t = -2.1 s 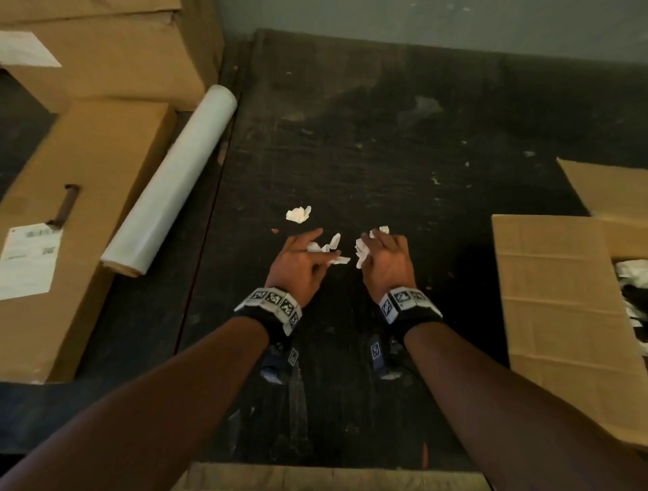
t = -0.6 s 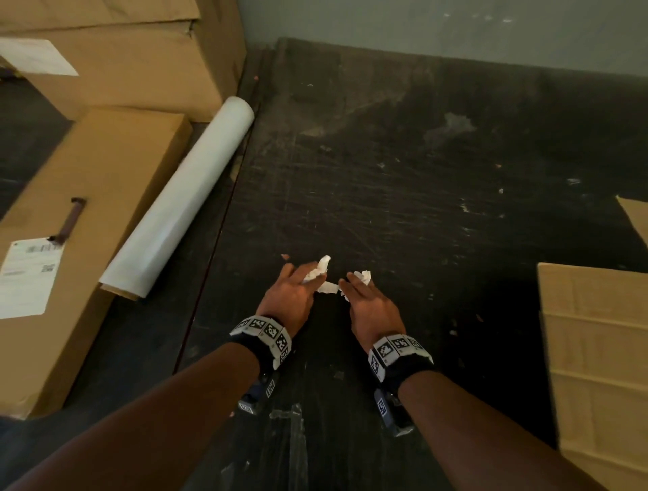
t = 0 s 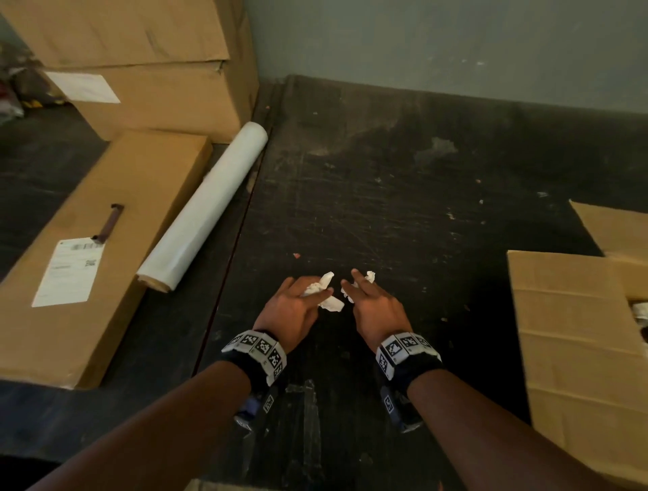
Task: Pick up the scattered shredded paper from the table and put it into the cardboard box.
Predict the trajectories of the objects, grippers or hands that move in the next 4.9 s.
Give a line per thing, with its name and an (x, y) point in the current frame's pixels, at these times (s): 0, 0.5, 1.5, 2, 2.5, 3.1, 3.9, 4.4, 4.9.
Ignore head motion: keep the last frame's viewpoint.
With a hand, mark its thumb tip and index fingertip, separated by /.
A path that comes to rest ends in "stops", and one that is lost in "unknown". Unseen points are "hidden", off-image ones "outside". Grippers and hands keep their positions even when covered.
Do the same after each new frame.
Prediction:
bunch of white shredded paper: (323, 292) (438, 226) hidden hidden hidden hidden hidden hidden hidden
bunch of white shredded paper: (360, 283) (494, 219) hidden hidden hidden hidden hidden hidden hidden
left hand: (313, 307)/(331, 287) (415, 249)/(448, 227) outside outside (615, 399)/(613, 331) outside (599, 391)/(612, 332) outside outside
right hand: (361, 305)/(343, 279) (488, 254)/(470, 208) outside outside outside outside outside/(647, 348) outside outside

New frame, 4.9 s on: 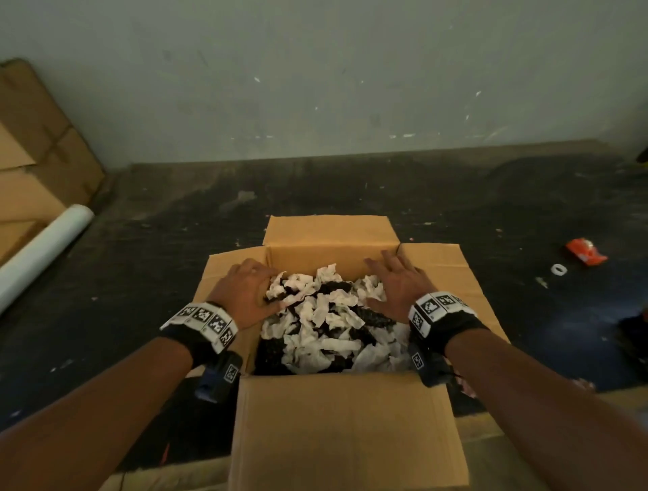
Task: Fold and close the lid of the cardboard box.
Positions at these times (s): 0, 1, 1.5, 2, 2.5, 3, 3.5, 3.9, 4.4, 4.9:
Glodway cardboard box: (336, 324) (337, 334) (343, 337) (344, 340) (338, 335) (338, 318) (337, 316) (337, 314) stops
left hand: (285, 306)/(279, 270) (224, 354)/(195, 314) (269, 345)/(256, 277) (330, 370)/(323, 339) (245, 359)/(267, 334) (254, 392)/(260, 334) (269, 344)/(239, 301) (300, 344)/(294, 306) (317, 354)/(308, 310) (319, 353)/(311, 307)
right hand: (364, 298)/(368, 255) (454, 350)/(469, 306) (457, 337)/(475, 278) (382, 377)/(382, 309) (422, 348)/(410, 318) (428, 385)/(415, 319) (397, 330)/(424, 294) (379, 333)/(396, 294) (376, 291)/(389, 250) (361, 230)/(380, 206)

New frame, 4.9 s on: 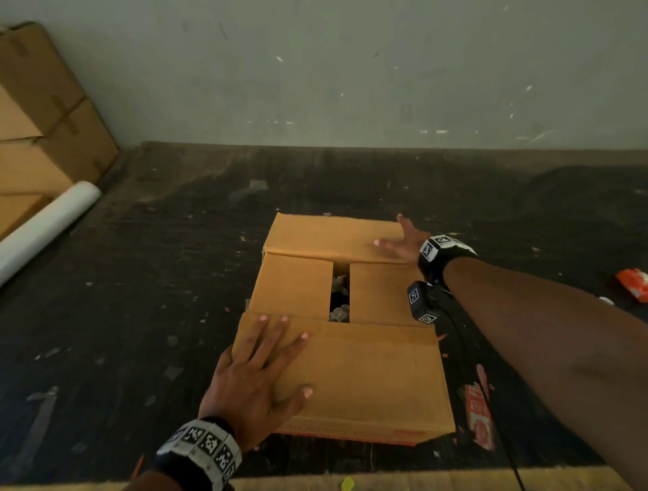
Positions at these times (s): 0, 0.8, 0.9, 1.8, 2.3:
Glodway cardboard box: (342, 329) (337, 359) (336, 359) (284, 399) (283, 399)
left hand: (310, 392)/(306, 334) (312, 395)/(276, 309) (308, 386)/(267, 304) (237, 411)/(197, 343) (232, 405)/(201, 336)
right hand: (375, 242)/(401, 216) (382, 352)/(410, 295) (377, 363)/(410, 305) (330, 400)/(374, 333) (328, 400)/(373, 333)

